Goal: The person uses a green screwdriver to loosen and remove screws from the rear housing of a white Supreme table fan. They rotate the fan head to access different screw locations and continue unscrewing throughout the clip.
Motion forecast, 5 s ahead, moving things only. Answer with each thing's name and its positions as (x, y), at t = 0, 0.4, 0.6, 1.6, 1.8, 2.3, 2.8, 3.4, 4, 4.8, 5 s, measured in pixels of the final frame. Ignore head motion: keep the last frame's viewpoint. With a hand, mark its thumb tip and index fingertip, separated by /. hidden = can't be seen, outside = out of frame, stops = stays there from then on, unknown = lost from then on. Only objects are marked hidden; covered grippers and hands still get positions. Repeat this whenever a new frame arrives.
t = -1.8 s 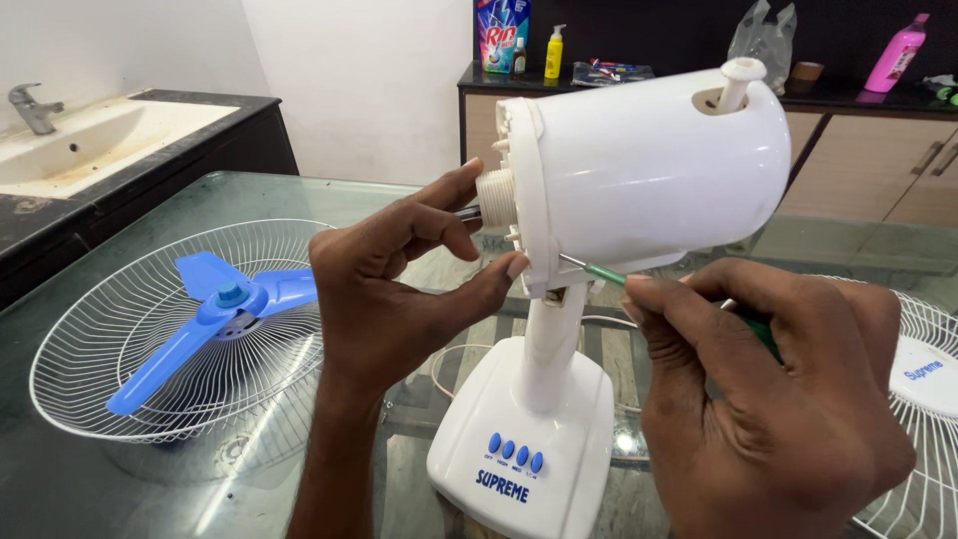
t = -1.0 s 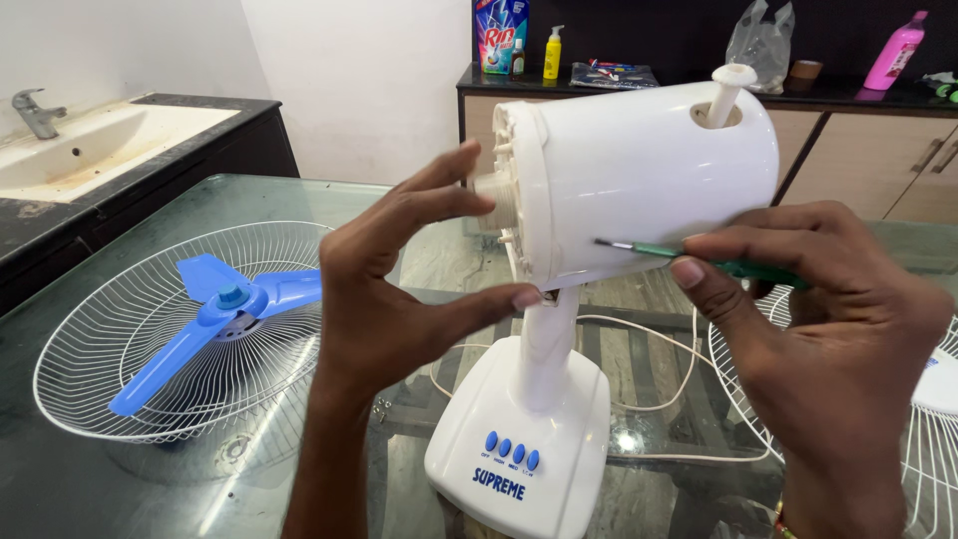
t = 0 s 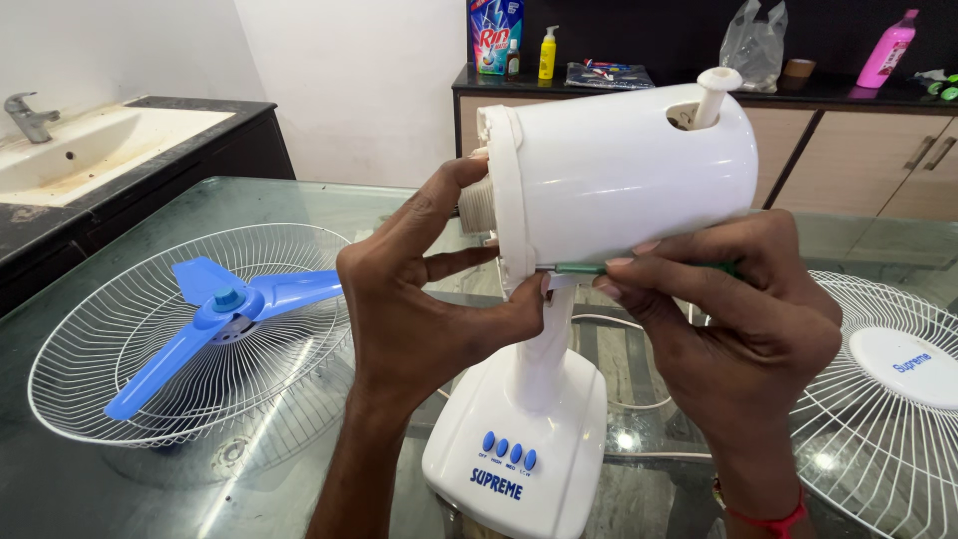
green screwdriver: (629, 268) (631, 275) (658, 264) (698, 241) (662, 245) (683, 354) (604, 394) (571, 400) (572, 387) (592, 377) (587, 367)
white Supreme table fan body: (599, 189) (601, 191) (602, 192) (586, 188) (570, 187) (558, 184) stops
left hand: (536, 275)/(490, 151) (552, 280)/(494, 163) (555, 299)/(494, 168) (574, 291)/(425, 151) (587, 285)/(454, 164) (584, 276)/(458, 179) (546, 324)/(411, 148) (553, 384)/(492, 352) (576, 298)/(478, 141) (581, 277)/(476, 141) (563, 265)/(482, 139)
right hand: (608, 286)/(632, 266) (611, 287)/(636, 256) (656, 272)/(674, 243) (683, 250)/(694, 231) (658, 254)/(662, 235) (664, 352)/(672, 337) (600, 379)/(583, 338) (570, 376)/(559, 355) (566, 359)/(565, 336) (595, 337)/(578, 321) (593, 316)/(575, 310)

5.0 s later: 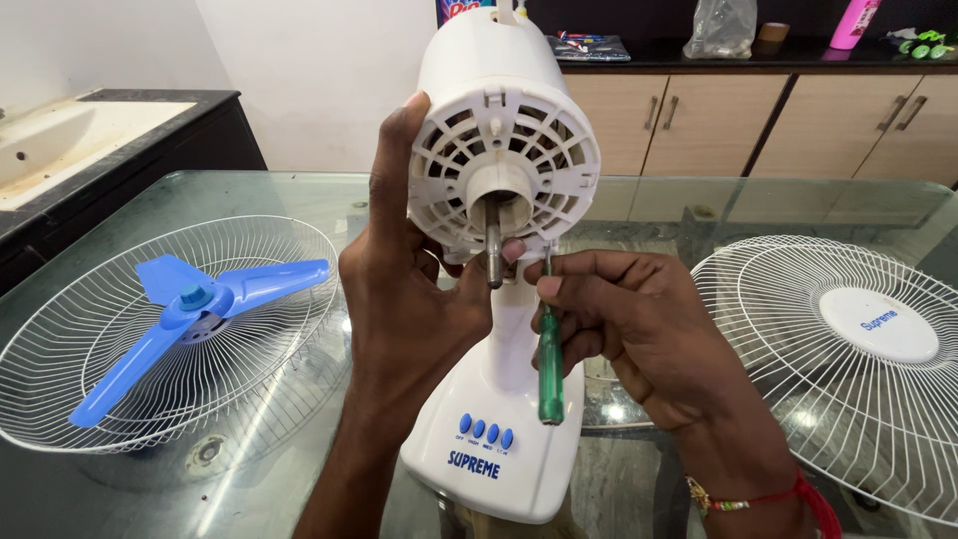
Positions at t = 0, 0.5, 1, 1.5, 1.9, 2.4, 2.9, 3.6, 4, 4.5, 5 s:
green screwdriver: (549, 337) (595, 359) (568, 334) (563, 339) (551, 329) (545, 345) (550, 320) (540, 352) (535, 363) stops
left hand: (514, 233)/(403, 95) (523, 238)/(400, 101) (520, 243)/(401, 107) (519, 247)/(401, 107) (523, 246)/(402, 106) (529, 245)/(402, 93) (521, 247)/(396, 110) (535, 254)/(354, 121) (534, 260)/(345, 139) (539, 252)/(343, 144) (531, 252)/(346, 147)
right hand: (552, 284)/(535, 280) (563, 297)/(557, 273) (545, 290)/(549, 270) (546, 297)/(545, 281) (540, 295)/(542, 273) (541, 289)/(544, 278) (541, 284)/(544, 267) (541, 271)/(537, 254) stops

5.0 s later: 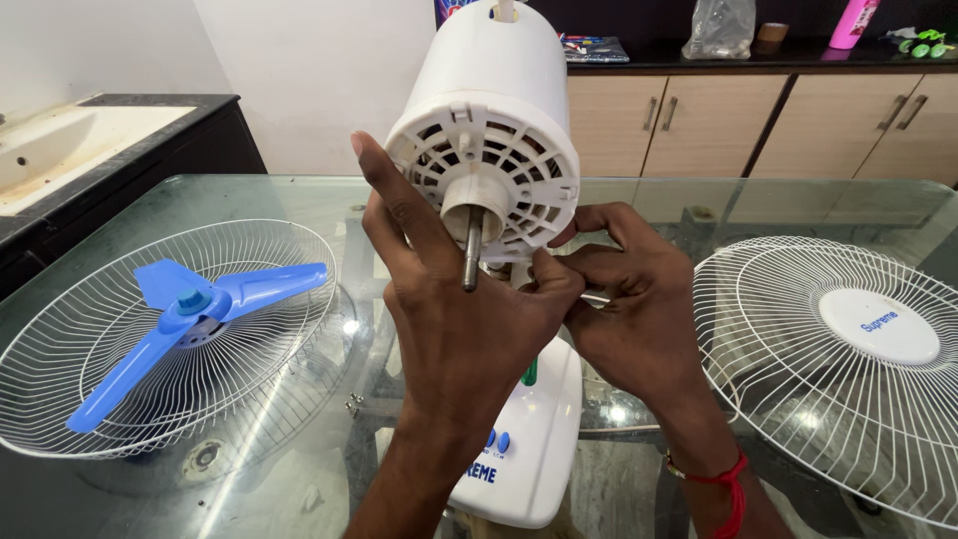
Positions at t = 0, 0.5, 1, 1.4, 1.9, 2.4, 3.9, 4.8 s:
green screwdriver: (530, 371) (531, 371) (527, 369) (530, 362) (527, 370) (577, 374) (574, 249) (600, 229)
white Supreme table fan body: (485, 153) (487, 151) (484, 151) (484, 148) (484, 151) (487, 151) (512, 153) (519, 150)
left hand: (530, 255)/(341, 151) (530, 262)/(345, 145) (529, 259)/(340, 149) (532, 249)/(342, 154) (542, 254)/(342, 155) (539, 256)/(342, 154) (502, 271)/(354, 108) (505, 273)/(365, 107)
right hand: (541, 275)/(533, 255) (537, 276)/(532, 255) (541, 280)/(532, 262) (549, 288)/(534, 258) (536, 277)/(531, 265) (536, 284)/(539, 282) (580, 260)/(579, 240) (592, 243)/(560, 227)

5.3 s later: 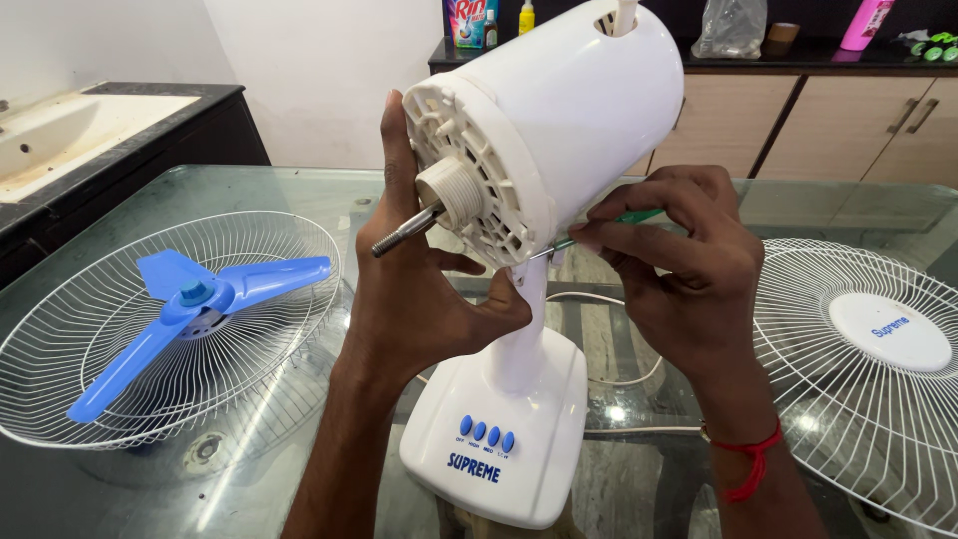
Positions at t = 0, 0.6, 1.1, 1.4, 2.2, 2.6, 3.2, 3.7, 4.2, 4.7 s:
green screwdriver: (606, 228) (598, 228) (601, 230) (606, 229) (607, 232) (709, 204) (678, 204) (715, 221) (692, 226) (739, 212)
white Supreme table fan body: (530, 147) (535, 144) (542, 143) (537, 145) (537, 147) (538, 150) (515, 155) stops
left hand: (505, 273)/(378, 106) (510, 275)/(384, 89) (506, 277)/(391, 93) (503, 281)/(385, 88) (502, 278)/(386, 89) (509, 279)/(397, 90) (539, 276)/(393, 99) (524, 252)/(409, 105) (491, 263)/(414, 111) (455, 231)/(398, 134)
right hand: (589, 237)/(583, 229) (574, 243)/(567, 239) (599, 241)/(589, 230) (584, 249)/(569, 236) (604, 251)/(599, 235) (675, 204)/(682, 191) (658, 206)/(666, 183) (686, 213)/(708, 201) (677, 231)/(695, 206) (713, 220)/(762, 191)

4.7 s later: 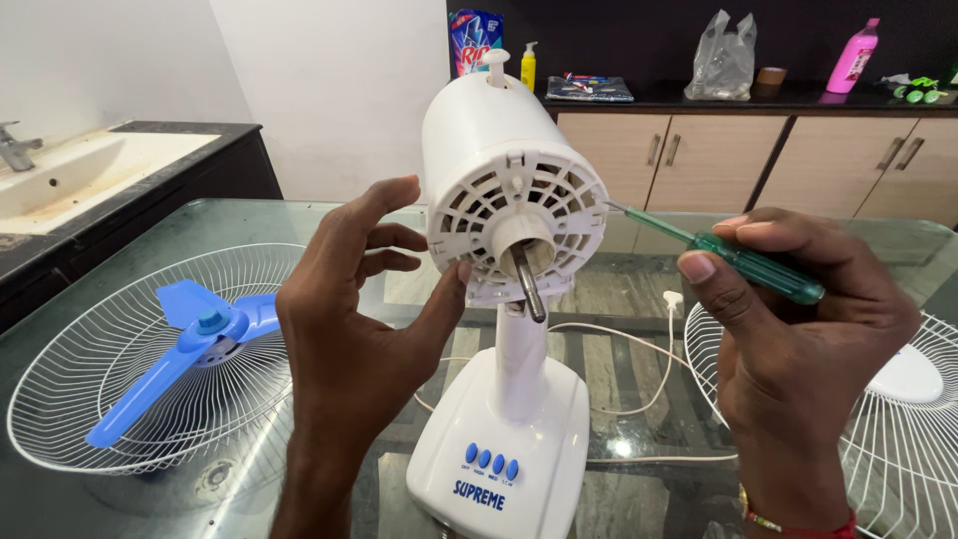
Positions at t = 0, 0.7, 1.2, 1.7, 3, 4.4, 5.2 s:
green screwdriver: (718, 252) (690, 216) (671, 203) (632, 210) (595, 252) (623, 224) (599, 233)
white Supreme table fan body: (512, 198) (504, 184) stops
left hand: (462, 266)/(413, 182) (464, 224)/(436, 155) (473, 206)/(450, 145) (472, 188)/(460, 134) (484, 201)/(464, 140) (485, 205)/(470, 148) (482, 192)/(466, 131)
right hand: (696, 258)/(738, 234) (711, 231)/(772, 181) (673, 223)/(739, 198) (636, 225)/(699, 212) (574, 262)/(607, 279) (611, 240)/(690, 235) (577, 240)/(653, 253)

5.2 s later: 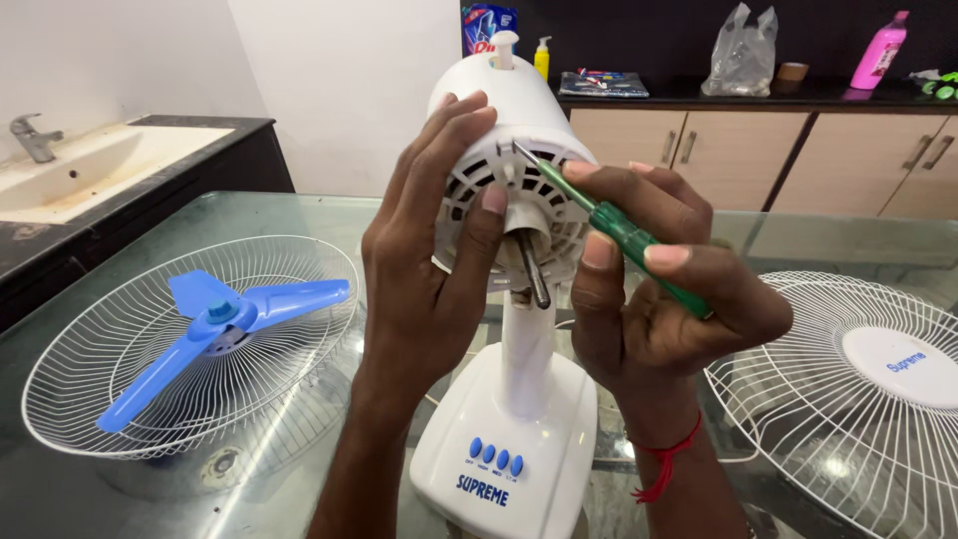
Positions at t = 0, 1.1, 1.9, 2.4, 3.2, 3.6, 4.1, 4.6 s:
green screwdriver: (614, 229) (617, 221) (649, 192) (655, 172) (657, 175) (653, 179) (655, 181) (672, 169)
white Supreme table fan body: (512, 183) (511, 186) (521, 180) (521, 176) (521, 175) (520, 173) (523, 168) (522, 165)
left hand: (495, 187)/(480, 125) (498, 188)/(493, 131) (517, 190)/(499, 139) (520, 194)/(493, 161) (555, 221)/(501, 157) (566, 226)/(494, 149) (597, 266)/(495, 144) (548, 240)/(500, 149)
right hand: (591, 236)/(669, 250) (591, 232)/(665, 229) (633, 210)/(705, 202) (653, 191)/(724, 181) (647, 194)/(711, 186) (644, 196)/(723, 184) (645, 201)/(731, 177) (667, 186)/(748, 164)

